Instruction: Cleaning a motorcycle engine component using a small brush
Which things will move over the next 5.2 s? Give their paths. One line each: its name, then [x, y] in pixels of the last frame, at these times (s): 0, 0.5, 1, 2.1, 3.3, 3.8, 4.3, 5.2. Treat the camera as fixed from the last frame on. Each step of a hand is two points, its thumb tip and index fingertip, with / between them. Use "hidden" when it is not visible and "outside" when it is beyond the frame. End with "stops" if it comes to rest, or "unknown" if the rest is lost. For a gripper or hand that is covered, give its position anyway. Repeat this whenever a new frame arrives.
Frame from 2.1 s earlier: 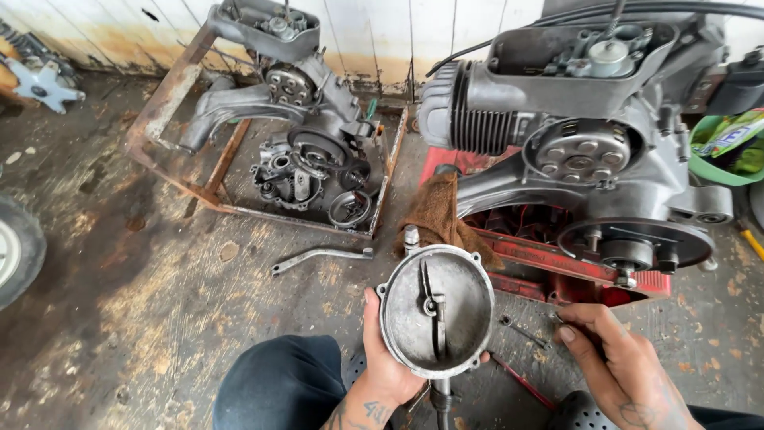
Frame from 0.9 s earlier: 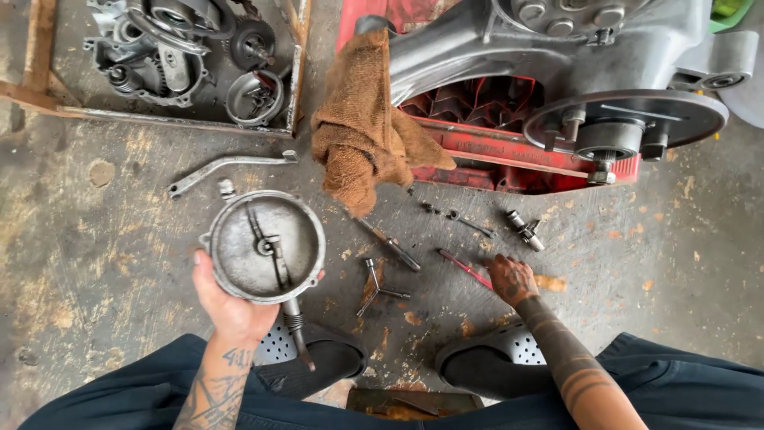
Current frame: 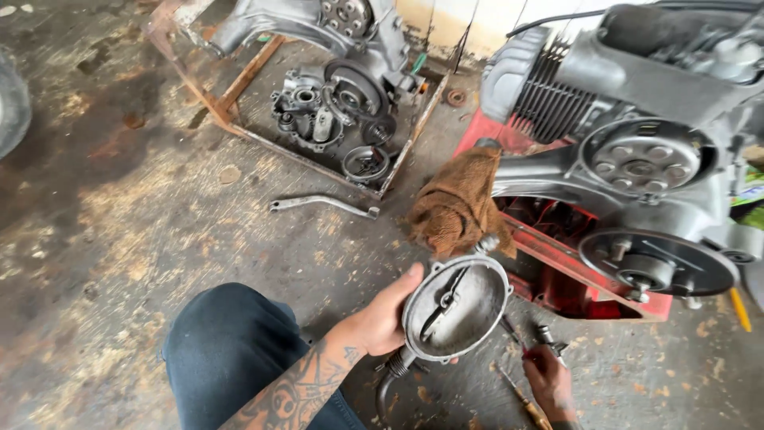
round metal clutch cover: [456, 308] [471, 304] [444, 326] [432, 331] [433, 341] [436, 345] [434, 347] [440, 346]
pink-red toothbrush: [521, 343] [530, 332] [488, 344] [462, 366] [476, 356] [504, 338] [498, 344] [509, 336]
left hand: [416, 263]/[469, 280] [467, 276]/[487, 289] [445, 302]/[461, 292] [434, 319]/[439, 300] [436, 322]/[443, 302] [430, 328]/[449, 304] [427, 331]/[451, 306] [423, 327]/[454, 306]
right hand: [528, 363]/[530, 357] [534, 348]/[535, 334] [491, 360]/[494, 345] [477, 370]/[479, 360] [490, 366]/[492, 357] [505, 353]/[507, 341] [504, 357]/[505, 345] [509, 351]/[510, 340]

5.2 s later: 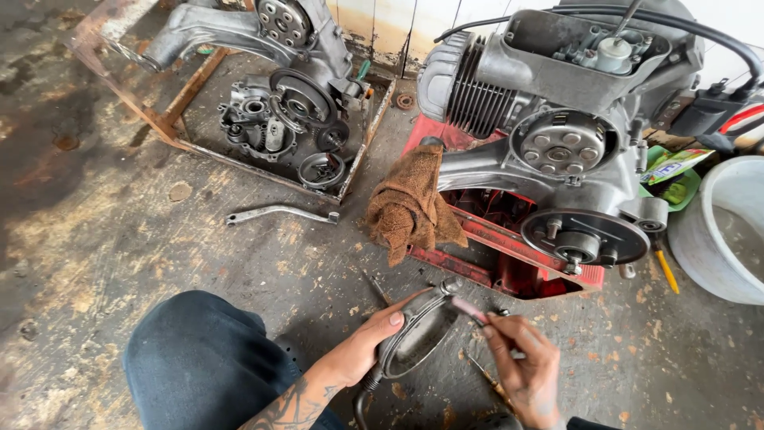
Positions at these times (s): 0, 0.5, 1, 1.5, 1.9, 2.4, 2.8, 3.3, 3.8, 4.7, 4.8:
round metal clutch cover: [419, 332] [405, 328] [407, 332] [398, 321] [403, 326] [420, 341] [397, 316] [410, 335] [421, 366] [425, 361] [421, 358]
pink-red toothbrush: [485, 320] [487, 319] [489, 321] [492, 322] [490, 326] [486, 326] [483, 334] [490, 331] [495, 339] [472, 348] [480, 338]
left hand: [402, 315]/[431, 293] [365, 303]/[409, 305] [365, 303]/[413, 304] [347, 291]/[405, 292] [351, 289]/[415, 291] [376, 300]/[440, 312] [341, 278]/[410, 277] [366, 291]/[425, 304] [395, 312]/[430, 337] [409, 325]/[431, 343] [401, 320]/[427, 337]
right hand: [485, 333]/[486, 323] [490, 333]/[491, 322] [492, 337]/[493, 327] [500, 342]/[504, 330] [498, 346]/[504, 334] [491, 348]/[496, 338] [488, 355]/[493, 344] [497, 354]/[503, 339] [506, 356]/[507, 336] [483, 361]/[485, 344] [492, 353]/[495, 337]

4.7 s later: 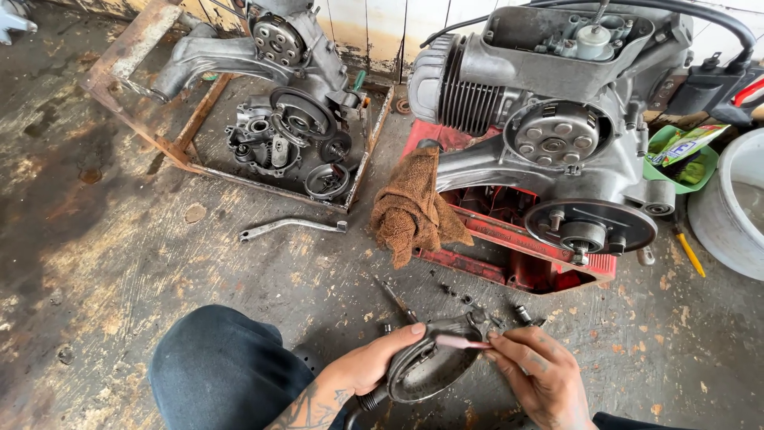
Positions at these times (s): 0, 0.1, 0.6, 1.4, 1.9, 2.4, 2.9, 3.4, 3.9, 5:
round metal clutch cover: [434, 361] [430, 358] [393, 316] [410, 339] [404, 335] [399, 334] [425, 370] [428, 355] [430, 343] [417, 325]
pink-red toothbrush: [477, 345] [485, 334] [498, 317] [486, 327] [484, 324] [484, 327] [493, 339] [441, 361] [435, 364] [475, 313]
left hand: [416, 326]/[440, 343] [407, 322]/[436, 338] [336, 288]/[398, 283] [364, 305]/[423, 309] [356, 305]/[416, 301] [352, 296]/[416, 301] [397, 321]/[431, 344] [415, 323]/[438, 340] [409, 312]/[442, 324] [391, 325]/[421, 283]
right hand: [490, 357]/[490, 340] [499, 348]/[500, 332] [510, 340]/[508, 327] [492, 349]/[491, 331] [493, 344]/[491, 328] [497, 348]/[492, 328] [509, 352]/[504, 334] [466, 364]/[461, 350] [458, 369]/[453, 354] [480, 344]/[478, 308]

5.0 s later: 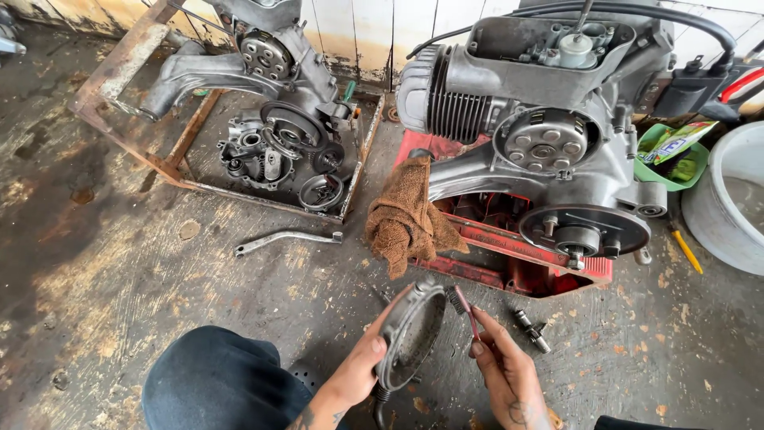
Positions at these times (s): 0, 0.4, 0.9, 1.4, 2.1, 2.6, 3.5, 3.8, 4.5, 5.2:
round metal clutch cover: [412, 336] [414, 341] [411, 339] [410, 334] [416, 345] [419, 346] [417, 345] [413, 345] [410, 344] [391, 324]
pink-red toothbrush: [472, 320] [469, 323] [459, 317] [442, 339] [461, 318] [458, 322] [439, 335] [439, 328] [420, 375] [422, 386]
left hand: [384, 337]/[415, 292] [408, 353]/[424, 295] [406, 347]/[418, 291] [405, 343]/[417, 289] [394, 347]/[422, 295] [399, 344]/[421, 300] [392, 331]/[418, 308] [394, 333]/[416, 305] [389, 322]/[416, 321] [348, 300]/[393, 294]
right hand: [477, 351]/[474, 314] [474, 355]/[470, 319] [467, 354]/[462, 319] [460, 366]/[453, 334] [462, 356]/[466, 316] [455, 356]/[459, 322] [450, 366]/[444, 332] [456, 365]/[446, 330] [443, 386]/[422, 365] [445, 389]/[423, 375]

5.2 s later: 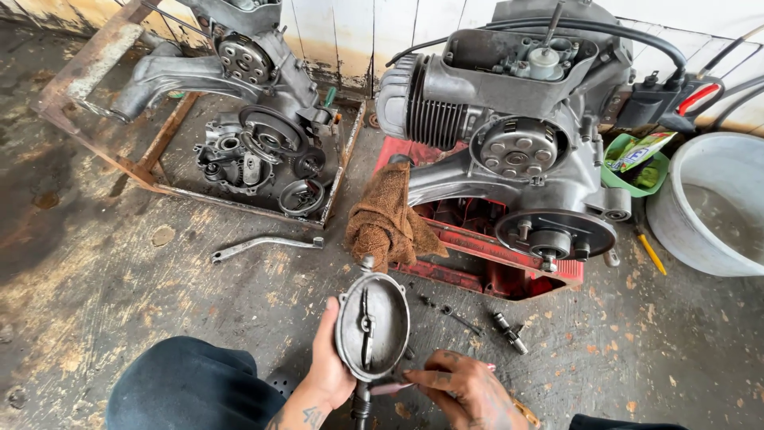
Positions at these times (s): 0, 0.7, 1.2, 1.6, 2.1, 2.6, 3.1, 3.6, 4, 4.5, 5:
round metal clutch cover: [372, 326] [352, 308] [352, 309] [356, 311] [358, 312] [354, 314] [359, 316] [360, 315] [359, 313] [357, 313] [365, 322]
pink-red toothbrush: [403, 386] [417, 355] [429, 343] [414, 361] [414, 355] [418, 353] [423, 353] [425, 350] [429, 344] [400, 364] [393, 369]
left hand: [329, 303]/[375, 296] [291, 297]/[354, 277] [291, 301]/[347, 278] [297, 301]/[358, 283] [302, 306]/[353, 285] [301, 311]/[354, 288] [298, 308]/[356, 287] [299, 304]/[356, 284] [298, 305]/[353, 286] [299, 307]/[353, 289] [312, 314]/[366, 294]
right hand: [426, 388]/[405, 376] [433, 370]/[419, 349] [449, 356]/[435, 335] [441, 369]/[424, 349] [434, 366]/[416, 346] [435, 362]/[419, 344] [442, 363]/[425, 344] [442, 358]/[426, 340] [444, 356]/[428, 338] [425, 367]/[408, 350] [421, 375]/[400, 357]

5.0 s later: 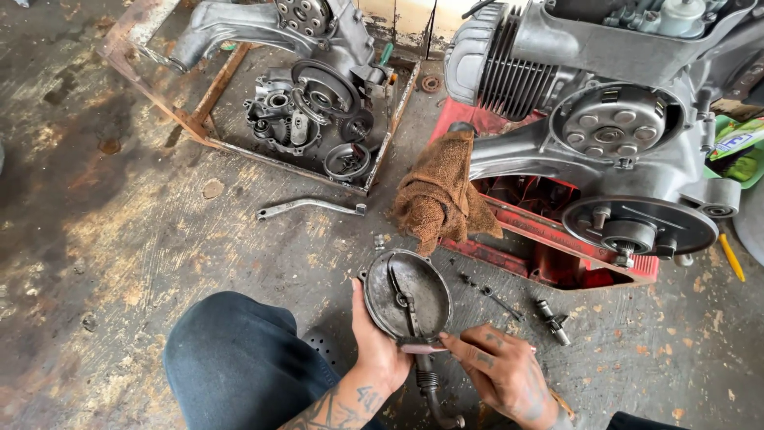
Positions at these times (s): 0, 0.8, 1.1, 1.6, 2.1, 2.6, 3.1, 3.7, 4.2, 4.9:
round metal clutch cover: [406, 297] [404, 295] [391, 284] [386, 284] [386, 280] [394, 286] [396, 287] [390, 283] [394, 289] [393, 280]
pink-red toothbrush: [433, 349] [430, 352] [461, 337] [442, 342] [478, 319] [466, 337] [468, 331] [485, 307] [440, 348] [477, 323]
left hand: [353, 284]/[407, 269] [354, 289]/[400, 270] [335, 282]/[385, 257] [328, 284]/[377, 257] [324, 275]/[384, 253] [332, 275]/[390, 257] [335, 277]/[391, 256] [330, 277]/[385, 257] [336, 282]/[387, 262] [337, 271]/[398, 258]
right hand: [461, 358]/[442, 338] [458, 364]/[438, 340] [480, 347]/[466, 329] [460, 355]/[445, 333] [493, 337]/[480, 315] [490, 347]/[475, 326] [487, 344]/[473, 325] [503, 326]/[491, 305] [470, 352]/[454, 335] [490, 335]/[482, 321]

